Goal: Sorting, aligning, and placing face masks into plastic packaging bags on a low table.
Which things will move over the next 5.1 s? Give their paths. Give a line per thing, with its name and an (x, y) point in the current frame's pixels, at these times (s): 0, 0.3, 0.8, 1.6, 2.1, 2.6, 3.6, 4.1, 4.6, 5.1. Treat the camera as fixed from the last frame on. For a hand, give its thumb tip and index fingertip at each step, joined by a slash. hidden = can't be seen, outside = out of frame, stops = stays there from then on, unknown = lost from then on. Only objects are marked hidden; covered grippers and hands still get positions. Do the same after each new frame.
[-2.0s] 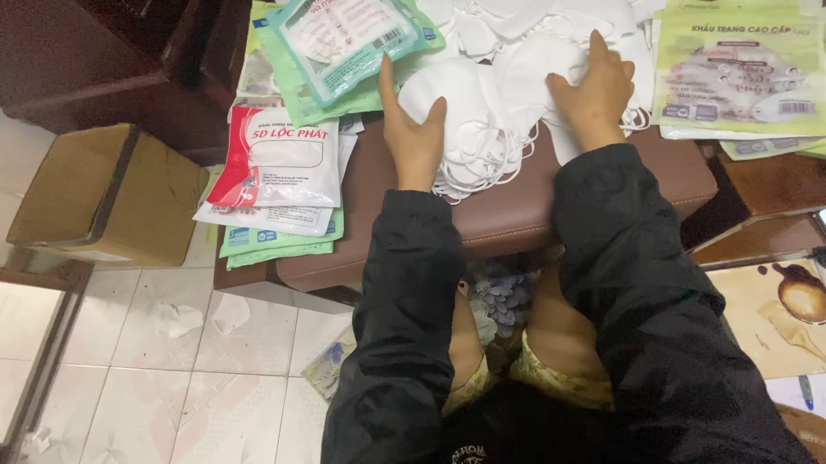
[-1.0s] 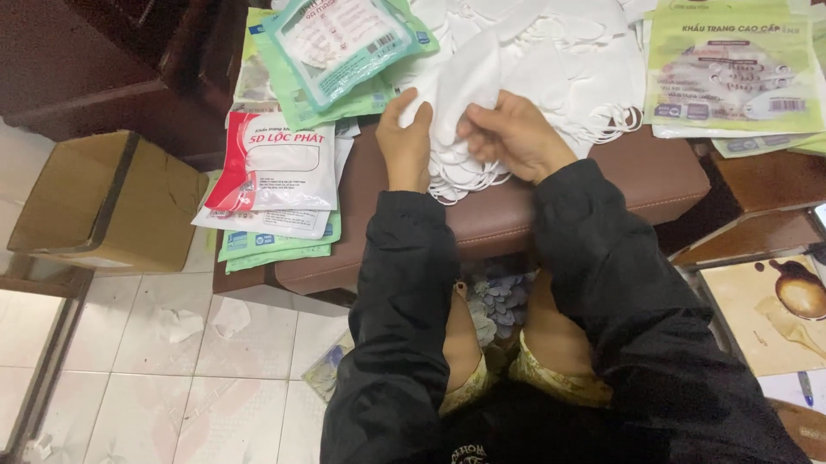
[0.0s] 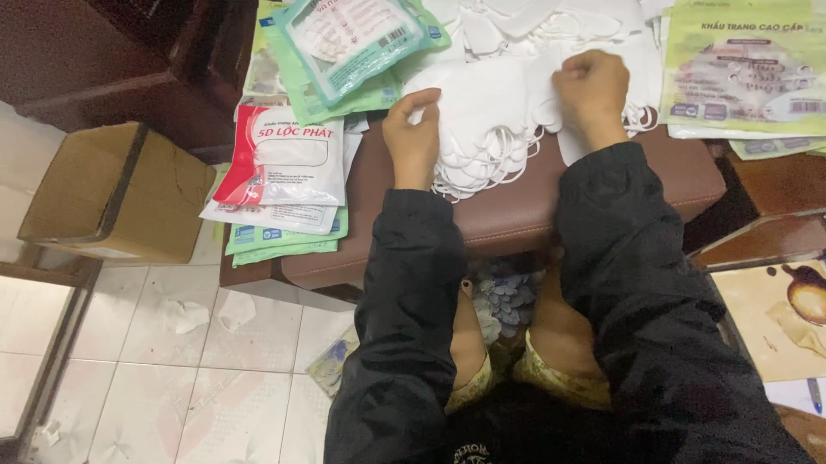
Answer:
stack of white face masks: (475, 126) (469, 124) (474, 121) (470, 123) (480, 139) (472, 123) (477, 123) (477, 125) (471, 138) (476, 148)
white face mask: (555, 75) (545, 54) (547, 55) (463, 84) hidden hidden hidden hidden hidden hidden
white face mask: hidden hidden hidden (584, 86) (524, 71) (459, 93) hidden hidden hidden hidden
white face mask: hidden hidden hidden hidden hidden (579, 81) (477, 90) (477, 92) hidden hidden
white face mask: hidden hidden hidden hidden hidden hidden (578, 86) (582, 49) (500, 67) (471, 89)
left hand: (432, 114)/(438, 100) (426, 115)/(431, 103) (431, 107)/(433, 95) (435, 107)/(413, 65) (453, 86)/(455, 96) (431, 105)/(408, 75) (443, 106)/(440, 101) (442, 107)/(438, 101) (440, 96)/(433, 97) (447, 111)/(437, 94)
right hand: (568, 77)/(567, 73) (584, 51)/(586, 37) (571, 53)/(578, 29) (612, 83)/(644, 47) (558, 58)/(567, 44) (593, 95)/(629, 66) (597, 92)/(629, 62) (621, 44)/(633, 37) (537, 68)/(532, 65) (515, 78)/(509, 84)

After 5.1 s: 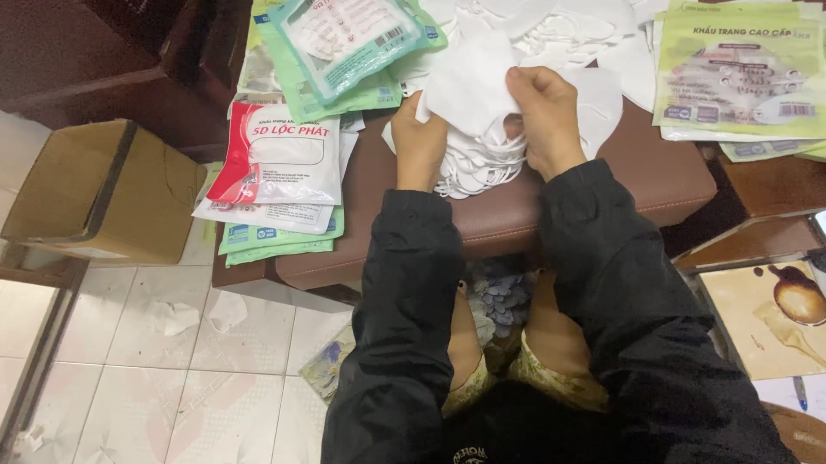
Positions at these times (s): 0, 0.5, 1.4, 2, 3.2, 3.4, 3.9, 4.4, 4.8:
stack of white face masks: (475, 144) (476, 127) (473, 112) (478, 111) (552, 109) (538, 115) (526, 121) (457, 86) (468, 91)
white face mask: (470, 85) (490, 81) hidden hidden hidden hidden hidden hidden hidden
white face mask: (599, 103) (599, 103) (619, 72) (497, 97) hidden hidden hidden hidden hidden
left hand: (446, 107)/(435, 90) (435, 87)/(422, 97) (436, 111)/(408, 66) (444, 106)/(424, 87) (568, 155)/(537, 90) (563, 151)/(532, 88) (537, 147)/(518, 125) (426, 97)/(446, 83) (432, 97)/(452, 85)
right hand: (515, 74)/(508, 80) (551, 64)/(546, 67) (631, 62)/(638, 51) (545, 74)/(545, 55) (550, 152)/(564, 108) (539, 155)/(556, 102) (515, 150)/(529, 106) (537, 100)/(522, 81) (527, 108)/(532, 58)

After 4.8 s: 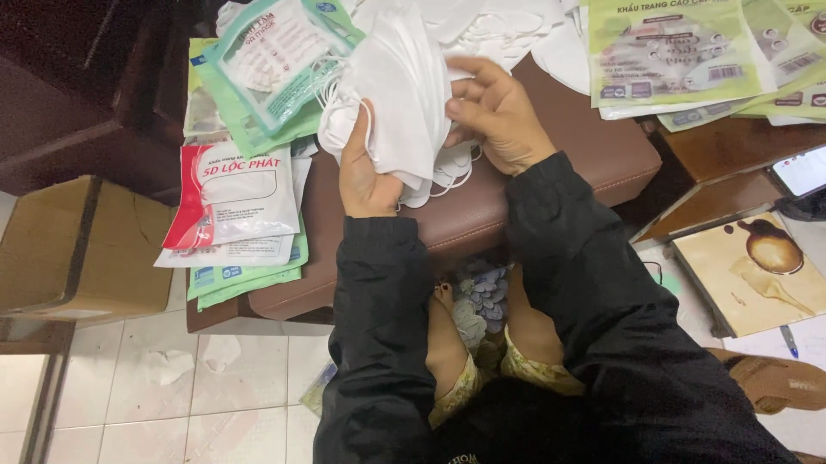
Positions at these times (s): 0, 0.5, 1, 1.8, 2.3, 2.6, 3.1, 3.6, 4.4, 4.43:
right hand: (450, 109)/(449, 61) (450, 107)/(443, 90) (457, 91)/(446, 78) (453, 102)/(444, 83) (451, 105)/(443, 89) (449, 108)/(443, 87) (443, 112)/(439, 89) (446, 117)/(448, 54) (446, 109)/(442, 88) (446, 110)/(442, 88)

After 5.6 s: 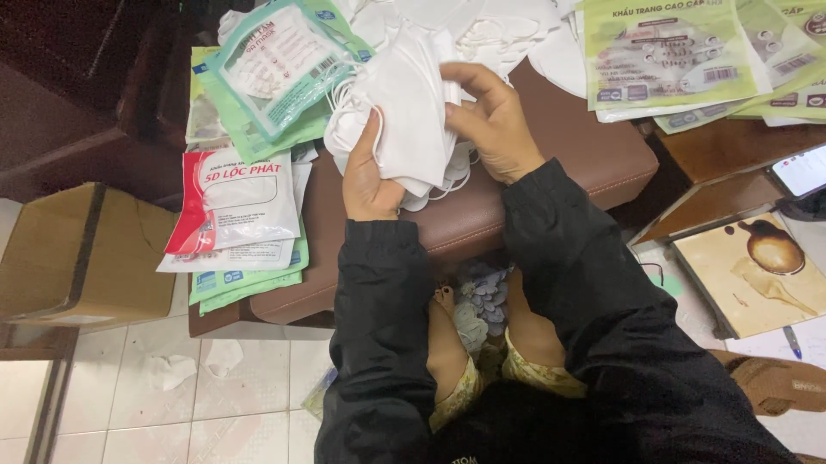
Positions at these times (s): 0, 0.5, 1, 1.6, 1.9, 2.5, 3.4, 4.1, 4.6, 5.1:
stack of white face masks: (400, 108) (402, 108) (408, 112) (468, 76) (651, 22) (822, 23) (796, 25) (681, 36) (542, 108) (556, 142)
light green plastic mask bag: (670, 52) (670, 52) (670, 52) (670, 52) (670, 52) (683, 51) (673, 51) (500, 135) (473, 136) (489, 93)
left hand: (374, 118)/(388, 103) (377, 118)/(388, 104) (379, 118)/(387, 104) (412, 138)/(386, 110) (444, 108)/(416, 79) (606, 101)/(582, 88) (568, 86)/(575, 83) (548, 132)/(517, 132) (516, 141)/(509, 139) (511, 110)/(499, 105)
right hand: (448, 116)/(444, 72) (453, 103)/(442, 85) (458, 94)/(446, 67) (508, 72)/(513, 25) (664, 35)/(688, 14) (821, 57)/outside (802, 58)/(818, 41) (697, 57)/(718, 35) (576, 107)/(589, 84) (583, 126)/(578, 101)

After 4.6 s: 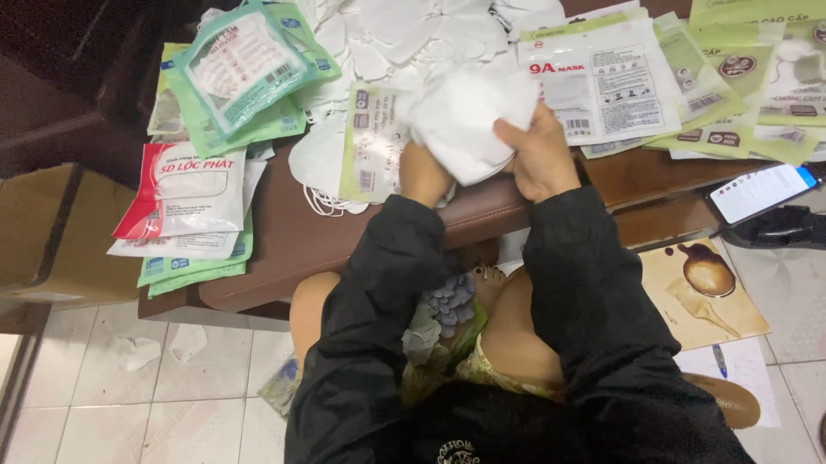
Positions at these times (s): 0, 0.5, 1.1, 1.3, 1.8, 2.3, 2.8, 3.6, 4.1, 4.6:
stack of white face masks: (470, 119) (478, 151) (482, 127) (482, 127) (440, 110) (423, 101) (425, 220) (381, 172) (246, 91) (198, 112)
light green plastic mask bag: (387, 142) (389, 103) (398, 93) (415, 90) (412, 103) (436, 99) (429, 202) (376, 146) (248, 87) (189, 106)
left hand: (447, 148)/(443, 145) (434, 119)/(428, 113) (439, 108)/(440, 97) (460, 116)/(464, 103) (469, 126)/(475, 107) (465, 160)/(469, 137) (434, 163)/(426, 156) (317, 121)/(321, 115) (179, 145)/(131, 147) (205, 140)/(162, 131)
right hand: (498, 119)/(513, 98) (501, 137)/(497, 113) (500, 119)/(514, 91) (498, 120)/(509, 93) (474, 123)/(479, 108) (432, 148)/(431, 134) (443, 172)/(440, 168) (438, 107)/(455, 75) (270, 89)/(275, 72) (258, 81)/(266, 67)

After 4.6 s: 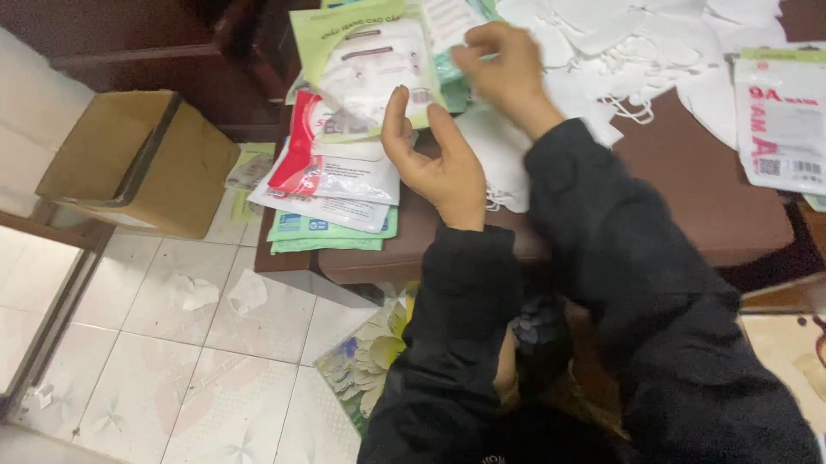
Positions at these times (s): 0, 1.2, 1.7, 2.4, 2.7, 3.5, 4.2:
white face mask: hidden (566, 121) (564, 112) (486, 110) (494, 118) (489, 122) hidden
white face mask: hidden hidden hidden (564, 126) (561, 125) (554, 117) (507, 111)
left hand: (439, 113)/(401, 94) (521, 125)/(500, 106) (521, 107)/(511, 75) (463, 112)/(466, 87) (471, 118)/(478, 94) (471, 121)/(475, 100) (483, 115)/(471, 93)
right hand: (458, 55)/(469, 42) (641, 77)/(655, 55) (629, 81)/(636, 67) (575, 133)/(582, 107) (585, 129)/(591, 111) (568, 140)/(567, 124) (520, 161)/(525, 136)

